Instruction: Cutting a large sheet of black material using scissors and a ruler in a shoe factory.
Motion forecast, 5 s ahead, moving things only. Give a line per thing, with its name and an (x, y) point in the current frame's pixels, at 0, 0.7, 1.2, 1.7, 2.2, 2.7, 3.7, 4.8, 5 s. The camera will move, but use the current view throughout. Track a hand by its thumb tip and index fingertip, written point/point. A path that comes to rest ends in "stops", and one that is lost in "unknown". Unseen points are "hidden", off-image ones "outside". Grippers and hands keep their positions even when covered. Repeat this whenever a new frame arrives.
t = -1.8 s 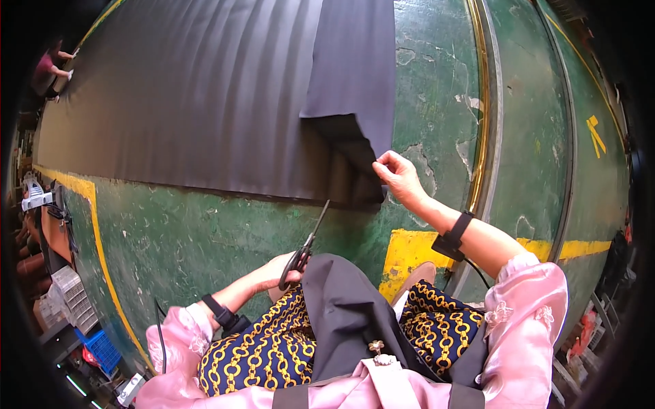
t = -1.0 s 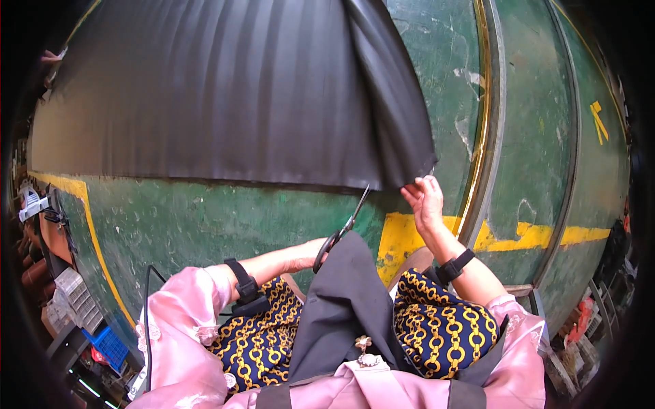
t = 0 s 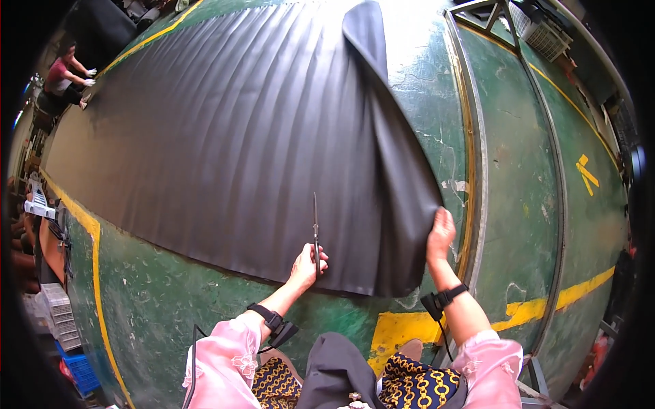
black-handled scissors: (316, 235) (323, 231) (322, 235) (328, 236) (339, 242) (348, 250) (343, 250) (345, 274) (351, 265)
large black material sheet: (251, 148) (272, 146) (298, 157) (298, 157) (298, 157) (298, 157) (307, 139) (310, 154) (309, 158)
left hand: (324, 262)/(321, 250) (326, 263)/(322, 250) (325, 263)/(317, 251) (328, 260)/(322, 249) (329, 271)/(327, 253) (331, 276)/(331, 257) (329, 277)/(329, 261) (350, 297)/(347, 291) (355, 288)/(351, 283)
right hand: (439, 209)/(433, 213) (444, 236)/(446, 243) (493, 256)/(480, 259) unknown

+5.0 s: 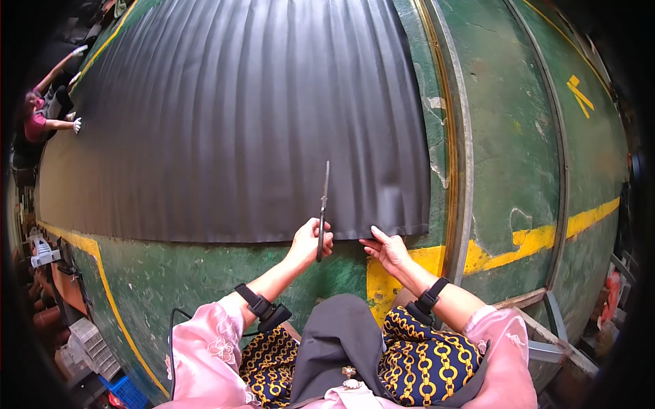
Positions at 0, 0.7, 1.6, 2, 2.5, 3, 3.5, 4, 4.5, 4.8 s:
black-handled scissors: (323, 210) (339, 200) (332, 262) (334, 269) (345, 279) (350, 276) (354, 260) stops
large black material sheet: (250, 107) (247, 111) (219, 98) (240, 120) (248, 139) stops
left hand: (332, 234)/(328, 229) (343, 219)/(340, 220) (341, 288)/(342, 284) (340, 299)/(347, 282) (345, 311)/(358, 294) (356, 306)/(361, 287) (367, 288)/(364, 269) (369, 290)/(366, 273) (362, 288)/(363, 265) (365, 285)/(366, 268)
right hand: (374, 228)/(370, 232) (375, 230)/(372, 233) (364, 229)/(364, 232) (362, 229)/(360, 235) (365, 228)/(364, 236) (366, 227)/(367, 237) (367, 228)/(363, 232) (365, 228)/(361, 232) (360, 231)/(357, 235) (360, 231)/(356, 236)

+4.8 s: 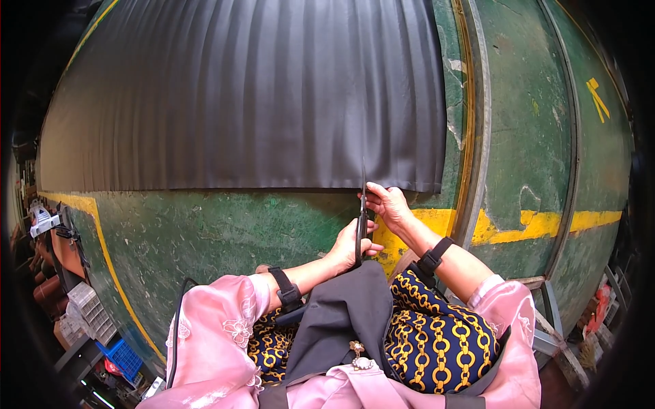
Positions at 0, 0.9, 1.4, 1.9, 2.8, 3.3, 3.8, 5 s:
black-handled scissors: (362, 213) (360, 196) (363, 188) (361, 184) (359, 177) (360, 170) (364, 166) (363, 162)
large black material sheet: (258, 84) (254, 77) (257, 73) (254, 72) (250, 58) (248, 60) (247, 62) (258, 67)
left hand: (370, 242)/(372, 225) (366, 231)/(367, 210) (366, 222)/(369, 199) (366, 220)/(373, 197) (364, 208)/(365, 195) (364, 198)/(359, 191) (370, 197)/(360, 190) (365, 196)/(364, 184)
right hand: (369, 183)/(365, 189) (369, 184)/(365, 189) (370, 187)/(365, 189) (370, 190)/(364, 189) (370, 191)/(364, 187) (371, 192)/(365, 186) (373, 194)/(367, 186) (376, 195)/(369, 187)

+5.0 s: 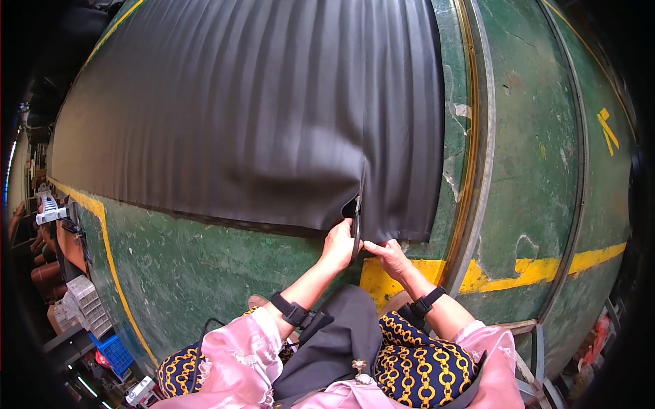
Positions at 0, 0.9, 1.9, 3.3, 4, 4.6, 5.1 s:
black-handled scissors: (359, 209) (355, 212) (360, 200) (359, 188) (358, 185) (359, 182) (362, 168)
left hand: (357, 243)/(358, 230) (359, 246)/(358, 226) (359, 239)/(365, 221) (359, 222)/(356, 211) (356, 223)/(358, 212) (359, 220)/(360, 208) (356, 202)/(355, 195)
right hand: (368, 243)/(363, 233) (380, 189)/(377, 192) (369, 189)/(362, 194) (366, 195)/(358, 194) stops

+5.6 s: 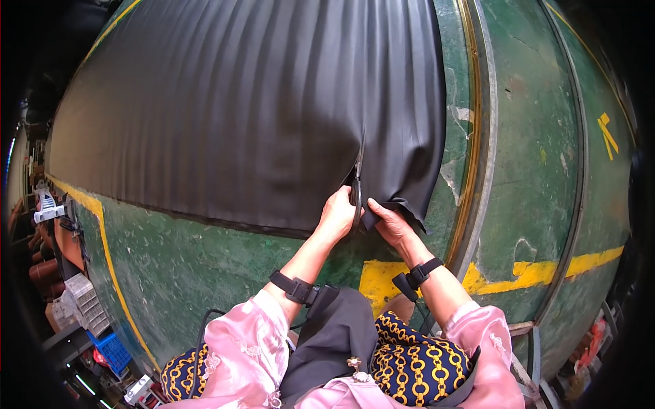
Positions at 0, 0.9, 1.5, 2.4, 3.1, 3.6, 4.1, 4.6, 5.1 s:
black-handled scissors: (358, 174) (358, 162) (367, 200) (314, 211) (360, 183) (360, 171) (360, 158) (360, 151) (359, 148)
large black material sheet: (261, 106) (258, 95) (257, 89) (263, 106) (249, 115) (256, 108) (266, 104) (271, 101) (278, 96)
left hand: (360, 211)/(356, 198) (356, 195)/(352, 183) (361, 232)/(350, 207) (334, 241)/(331, 237) (363, 222)/(368, 204) (366, 208)/(370, 192) (369, 197)/(374, 190) (366, 190)/(371, 184) (364, 184)/(368, 180)
right hand: (372, 200)/(363, 201) (368, 203)/(358, 203) (372, 208)/(357, 207) (356, 226)/(366, 207) (396, 220)/(396, 215) (395, 224)/(396, 222) (388, 227)/(390, 225) stops

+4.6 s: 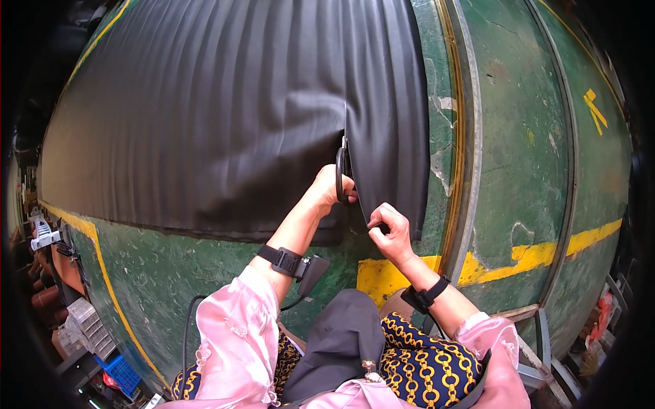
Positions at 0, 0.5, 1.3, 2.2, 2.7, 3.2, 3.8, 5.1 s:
black-handled scissors: (344, 150) (343, 148) (338, 137) (333, 150) (341, 156) (341, 159) (338, 119) (335, 4)
large black material sheet: (248, 108) (254, 103) (255, 114) (248, 99) (273, 69) (273, 68) (278, 63) (251, 21)
left hand: (353, 189)/(358, 183) (351, 184)/(355, 179) (342, 172)/(340, 168) (339, 187)/(337, 183) (352, 193)/(348, 181) (349, 192)/(347, 181) (344, 152)/(343, 145) (342, 27)/(337, 24)
right hand: (376, 227)/(378, 225) (379, 230)/(381, 227) (385, 215)/(384, 211) (352, 231)/(344, 225) (379, 234)/(380, 229) (386, 246)/(385, 241) (394, 252)/(393, 247) (393, 260)/(392, 256)

